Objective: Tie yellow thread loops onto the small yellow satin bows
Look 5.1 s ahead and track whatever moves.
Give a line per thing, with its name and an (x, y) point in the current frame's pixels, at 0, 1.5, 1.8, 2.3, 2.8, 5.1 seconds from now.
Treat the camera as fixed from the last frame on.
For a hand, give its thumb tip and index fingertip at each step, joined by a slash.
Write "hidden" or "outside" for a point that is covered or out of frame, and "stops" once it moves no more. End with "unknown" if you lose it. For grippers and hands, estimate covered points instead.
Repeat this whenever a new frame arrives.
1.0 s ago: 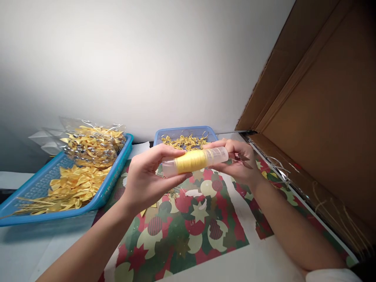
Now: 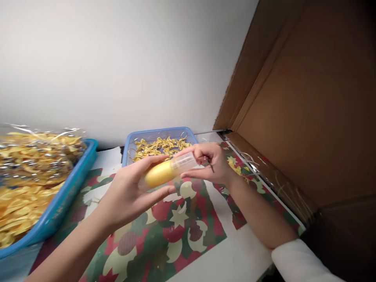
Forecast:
clear spool of yellow thread: (169, 170) (254, 141) (251, 144) stops
pink thread snips: (207, 162) (272, 118) (210, 152) (211, 163) (210, 167) (210, 167)
left hand: (173, 184)/(168, 166) (173, 192)/(178, 159) (162, 194)/(168, 187) (135, 198)/(136, 204) (127, 193)/(128, 198) unknown
right hand: (177, 181)/(206, 163) (251, 122)/(253, 130) (210, 158)/(215, 159) (212, 164)/(216, 165) (161, 197)/(161, 194) unknown

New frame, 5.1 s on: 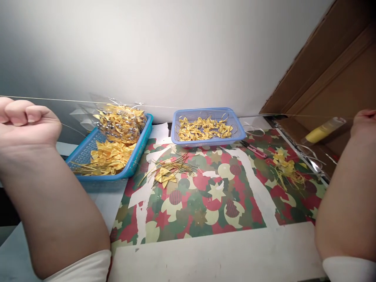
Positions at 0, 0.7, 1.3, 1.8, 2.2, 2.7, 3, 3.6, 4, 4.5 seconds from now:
length of yellow thread: hidden hidden (157, 124) (150, 127) (158, 127) (171, 135) (203, 138) (208, 130) stops

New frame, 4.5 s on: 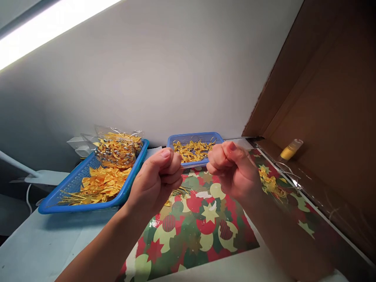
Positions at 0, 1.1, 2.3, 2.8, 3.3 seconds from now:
length of yellow thread: (195, 155) (173, 153) (229, 124) (213, 123) hidden
left hand: (178, 152)/(158, 172) (172, 150)/(162, 167) (134, 138)/(118, 149) (36, 128)/(26, 145) (165, 147)/(168, 127)
right hand: (226, 140)/(234, 164) (216, 140)/(215, 124) unknown

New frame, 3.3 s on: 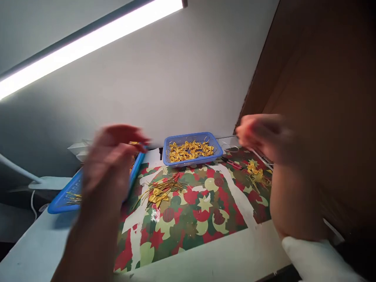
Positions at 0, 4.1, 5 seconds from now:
left hand: (159, 142)/(162, 129) (204, 152)/(209, 138) (199, 177)/(202, 177)
right hand: (247, 123)/(263, 144) (190, 178)/(201, 171) (196, 171)/(197, 168)

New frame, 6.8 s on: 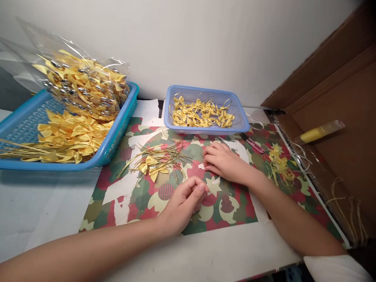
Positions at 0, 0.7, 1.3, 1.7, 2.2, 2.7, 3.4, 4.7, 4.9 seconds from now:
length of yellow thread: (207, 187) (204, 184) (202, 171) (199, 167) (198, 173) (199, 173) (199, 169) stops
left hand: (205, 183)/(204, 195) (202, 179)/(202, 192) (202, 167)/(200, 178) (199, 165)/(197, 178) (196, 170)/(191, 185) (198, 171)/(196, 182) (194, 165)/(201, 172) (204, 171)/(196, 184) (204, 171)/(196, 184)
right hand: (206, 166)/(208, 167) (230, 166)/(231, 165) (212, 163)/(213, 167) (202, 166)/(198, 167) (199, 177)/(199, 176) (200, 171)/(201, 172) (208, 166)/(210, 171) (204, 168)/(205, 172) (204, 168)/(204, 173)

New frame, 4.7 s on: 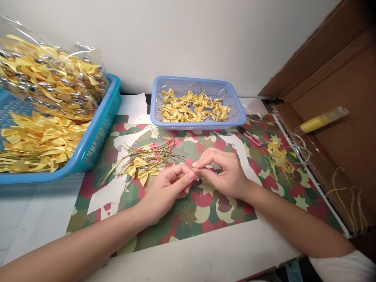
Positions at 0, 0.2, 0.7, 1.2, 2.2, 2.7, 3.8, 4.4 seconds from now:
left hand: (197, 171)/(189, 185) (197, 172)/(189, 186) (188, 164)/(186, 176) (193, 170)/(192, 176) (186, 170)/(182, 184) stops
right hand: (197, 168)/(198, 172) (197, 168)/(198, 173) (195, 167)/(193, 168) (188, 177)/(192, 184) (193, 174)/(203, 188) (192, 174)/(199, 188) (191, 174)/(202, 186) (191, 173)/(202, 185)

